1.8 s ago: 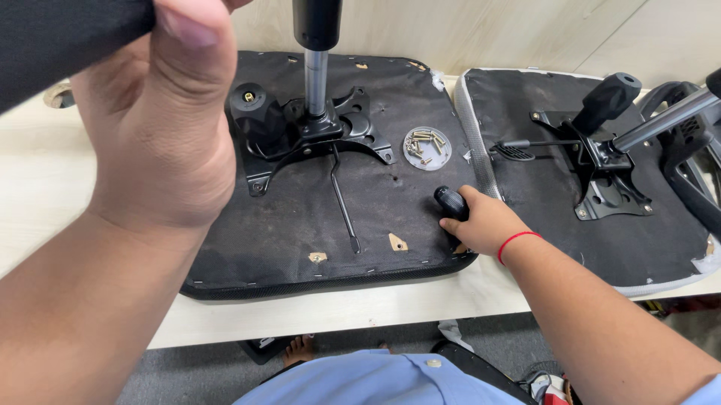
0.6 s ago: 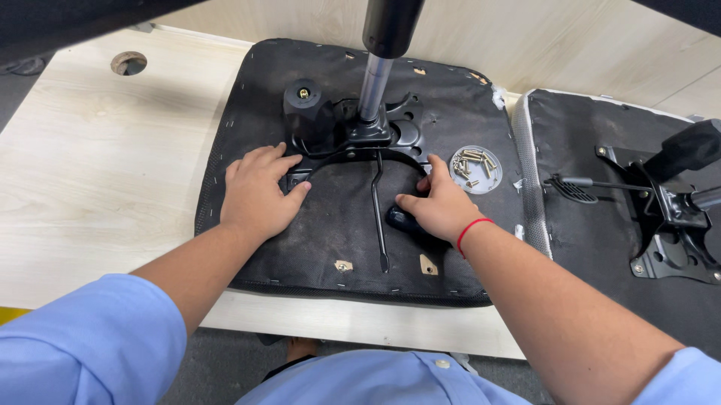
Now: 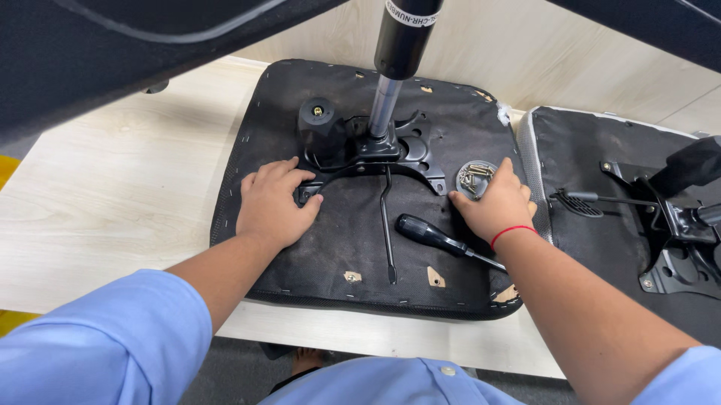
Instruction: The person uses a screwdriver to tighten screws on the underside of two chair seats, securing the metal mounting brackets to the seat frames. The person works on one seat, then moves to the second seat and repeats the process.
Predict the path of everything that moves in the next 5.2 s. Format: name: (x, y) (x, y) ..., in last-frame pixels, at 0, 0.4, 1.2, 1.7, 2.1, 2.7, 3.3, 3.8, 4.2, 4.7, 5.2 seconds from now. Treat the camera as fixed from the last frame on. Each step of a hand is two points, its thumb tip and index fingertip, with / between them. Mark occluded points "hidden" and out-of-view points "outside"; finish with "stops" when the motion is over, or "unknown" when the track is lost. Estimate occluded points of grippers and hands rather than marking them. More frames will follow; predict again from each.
clear round dish of screws: (478, 180) (507, 207) (612, 259) stops
left hand: (317, 199)/(310, 176) (318, 198)/(310, 175) (318, 196)/(304, 166) (317, 201)/(306, 167) (315, 199)/(308, 172) (312, 199)/(314, 194) (311, 200)/(306, 169) (312, 200)/(307, 173) stops
right hand: (452, 198)/(508, 161) (487, 221)/(538, 197) (533, 229)/(563, 213) (445, 212)/(435, 183) (445, 214)/(436, 194) (440, 214)/(434, 207) (455, 218)/(449, 190) (453, 217)/(447, 188) (453, 216)/(447, 188) (444, 216)/(449, 183) (444, 215)/(448, 184)

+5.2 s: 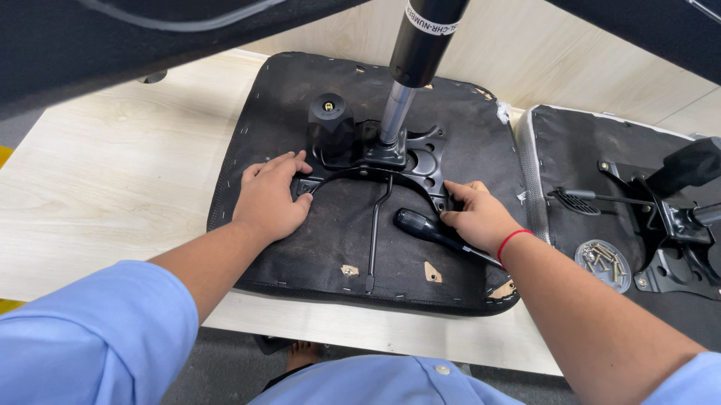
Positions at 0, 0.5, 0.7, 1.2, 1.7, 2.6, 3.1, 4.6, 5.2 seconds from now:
black-handled screwdriver: (439, 234) (443, 231) (471, 200) (496, 158) (491, 161) stops
metal screw: hidden hidden hidden hidden hidden (536, 193) (446, 200) hidden (451, 205)
left hand: (306, 197)/(305, 173) (307, 192)/(306, 169) (307, 193)/(308, 168) (324, 230)/(314, 163) (321, 226)/(310, 160) (317, 231)/(307, 164) (323, 230)/(313, 163) (326, 233)/(314, 152) (319, 239)/(304, 159)
right hand: (441, 215)/(446, 184) (456, 249)/(452, 226) (470, 222)/(477, 207) (518, 194)/(522, 169) (635, 219)/(622, 207) (540, 195)/(532, 188) (453, 205)/(450, 196) (464, 198)/(463, 194) (486, 165)/(486, 161)

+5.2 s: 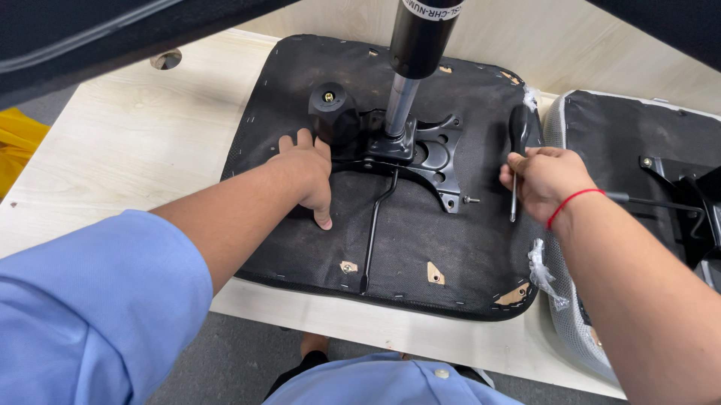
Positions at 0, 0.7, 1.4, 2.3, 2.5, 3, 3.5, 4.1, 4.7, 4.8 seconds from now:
black-handled screwdriver: (517, 155) (526, 147) (483, 186) (490, 167) (478, 163) (492, 163) (498, 157) (584, 155) (509, 199) (503, 200)
right hand: (511, 158)/(512, 153) (498, 166)/(514, 146) (452, 202)/(459, 191) (458, 183)/(465, 173) (451, 186)/(460, 180) (463, 170)/(471, 175) (463, 164)/(473, 164) (552, 147)/(551, 155) (500, 202)/(506, 219) (491, 204)/(508, 215)

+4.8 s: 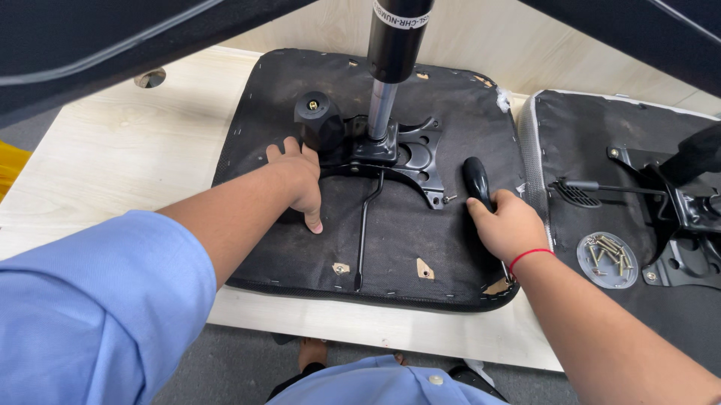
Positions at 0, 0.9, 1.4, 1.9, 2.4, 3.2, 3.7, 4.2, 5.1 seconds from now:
black-handled screwdriver: (482, 197) (569, 186) (628, 208) (611, 211) (642, 220) (350, 149) (312, 157) (301, 162) (482, 217)
left hand: (317, 235)/(298, 159) (321, 223)/(305, 145) (327, 218)/(308, 145) unknown
right hand: (471, 202)/(489, 212) (557, 213)/(557, 212) (605, 229)/(610, 225) (592, 229)/(609, 238) (613, 234)/(623, 229) (347, 172)/(351, 162) (315, 175)/(318, 163) (304, 179)/(310, 168) (451, 204)/(457, 213)

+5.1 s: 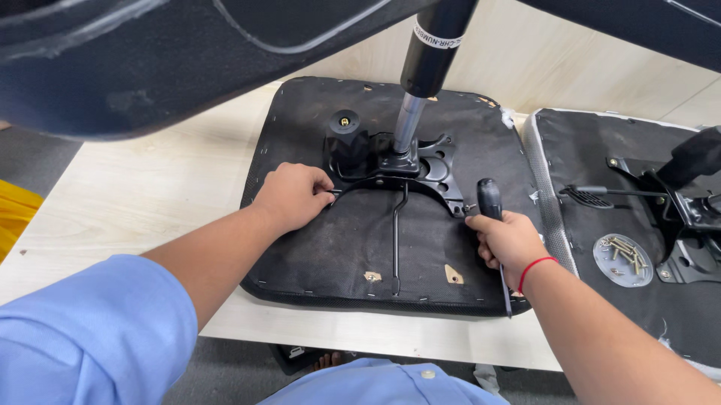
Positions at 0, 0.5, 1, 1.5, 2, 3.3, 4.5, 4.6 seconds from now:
black-handled screwdriver: (495, 231) (494, 226) (497, 227) (497, 226) (497, 225) (434, 228) (410, 242) (410, 242)
chair base with gas lift and mounting bracket: (399, 161) (399, 161) (399, 161) (399, 161) (399, 161) (399, 161) (374, 173) (381, 169)
metal screw: (336, 192) (331, 204) (331, 197) (333, 196) (335, 194) (326, 204) stops
left hand: (330, 197)/(329, 192) (327, 201)/(339, 195) (332, 201)/(337, 196) (336, 197)/(334, 198) (333, 200)/(335, 198) (322, 218)/(321, 186) (326, 231)/(321, 186) (327, 231)/(320, 182)
right hand: (464, 220)/(470, 228) (470, 216)/(478, 226) (473, 216)/(482, 225) (472, 215)/(480, 225) (473, 216)/(482, 226) (442, 242)/(442, 222) outside (479, 33)/(433, 38)

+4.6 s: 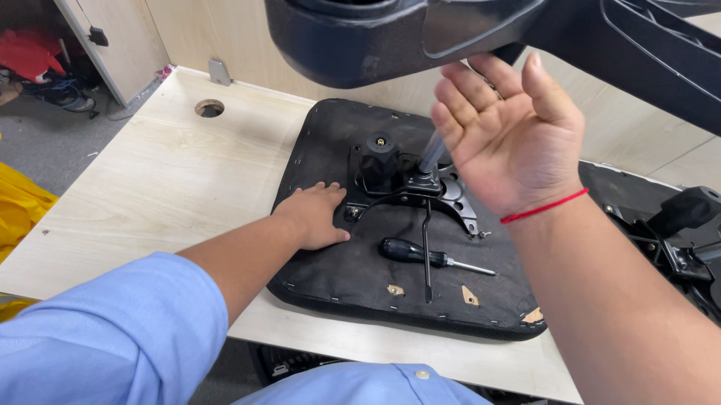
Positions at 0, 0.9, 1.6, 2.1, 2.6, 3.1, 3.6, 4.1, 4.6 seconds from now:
left hand: (346, 240)/(342, 194) (346, 242)/(347, 196) (347, 241)/(349, 191) (343, 242)/(355, 201) stops
right hand: (521, 74)/(479, 74) (497, 238)/(477, 216) (488, 218)/(498, 188) (606, 86)/(620, 71) (598, 82)/(613, 78) (402, 204)/(397, 192) (367, 214)/(363, 213) (358, 219)/(366, 211) (358, 215)/(360, 205)

